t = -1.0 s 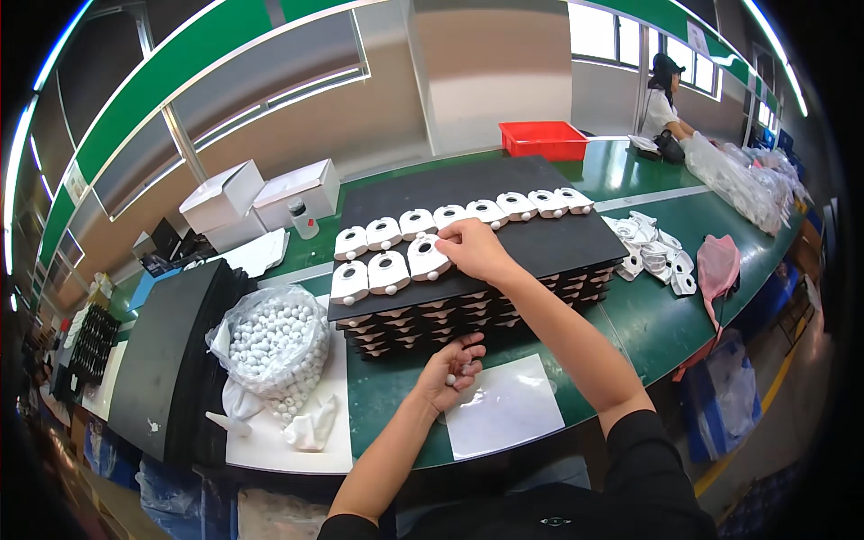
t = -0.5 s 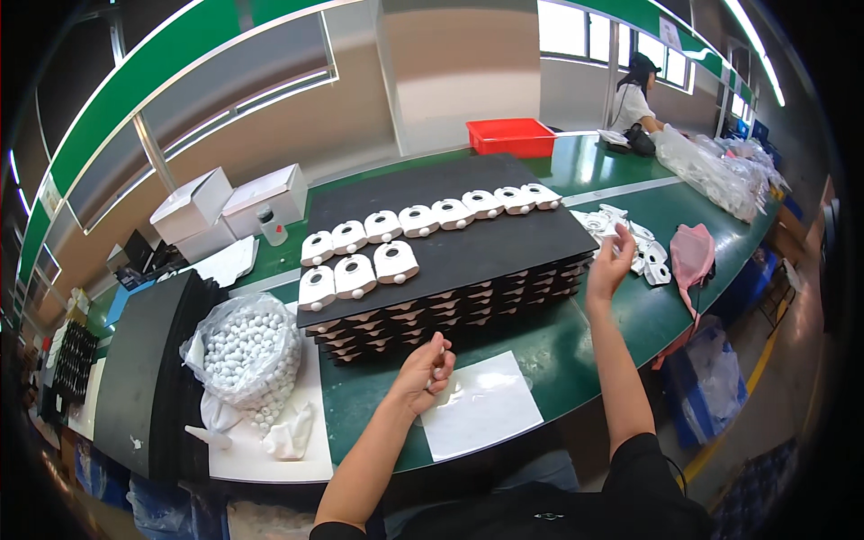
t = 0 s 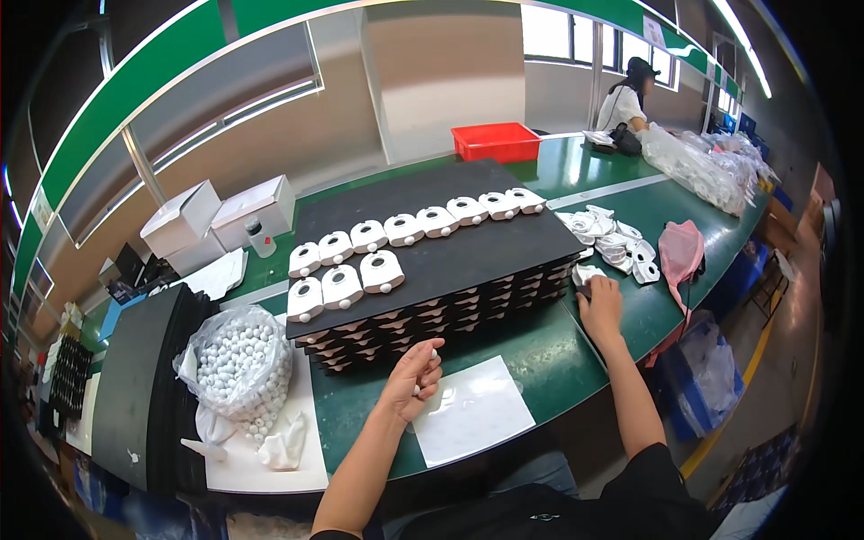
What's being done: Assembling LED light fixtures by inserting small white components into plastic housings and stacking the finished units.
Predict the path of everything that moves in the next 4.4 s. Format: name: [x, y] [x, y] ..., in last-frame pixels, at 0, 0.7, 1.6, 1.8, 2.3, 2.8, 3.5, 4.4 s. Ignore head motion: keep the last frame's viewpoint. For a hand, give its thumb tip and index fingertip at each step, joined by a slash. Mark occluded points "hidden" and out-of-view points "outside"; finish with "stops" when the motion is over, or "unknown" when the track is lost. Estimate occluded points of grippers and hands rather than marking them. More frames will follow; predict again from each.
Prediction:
white plastic housing: [585, 277] [555, 351] [503, 367] [484, 383] [483, 387] [502, 371] [497, 355] [425, 259]
small white ball: hidden [442, 348] [447, 349] [451, 352] [450, 349] [461, 359] [473, 374] [437, 274]
left hand: [430, 344]/[441, 346] [440, 350]/[444, 350] [440, 350]/[449, 352] [449, 356]/[451, 350] [445, 352]/[452, 347] [461, 368]/[461, 353] [478, 385]/[474, 367] [426, 368]/[431, 343]
right hand: [583, 297]/[591, 284] [576, 365]/[576, 361] [525, 373]/[524, 366] [499, 391]/[498, 384] [499, 392]/[497, 384] [506, 377]/[500, 366] [505, 364]/[497, 355] [440, 247]/[440, 238]

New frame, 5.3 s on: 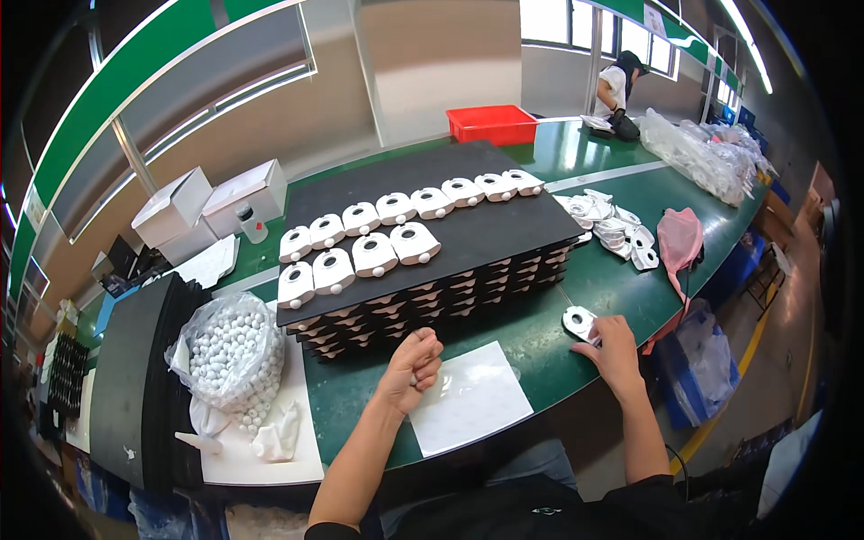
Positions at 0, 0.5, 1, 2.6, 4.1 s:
white plastic housing: [582, 324] [502, 361] [474, 377] [496, 348] [457, 232]
small white ball: [434, 349] [448, 335] [440, 333] [469, 364] [467, 246]
left hand: [433, 336]/[432, 339] [445, 342]/[449, 328] [436, 335]/[444, 329] [477, 379]/[473, 353] [416, 326]/[432, 337]
right hand: [584, 347]/[598, 333] [517, 366]/[516, 357] [490, 380]/[489, 373] [502, 353]/[495, 343] [636, 264]/[647, 257]

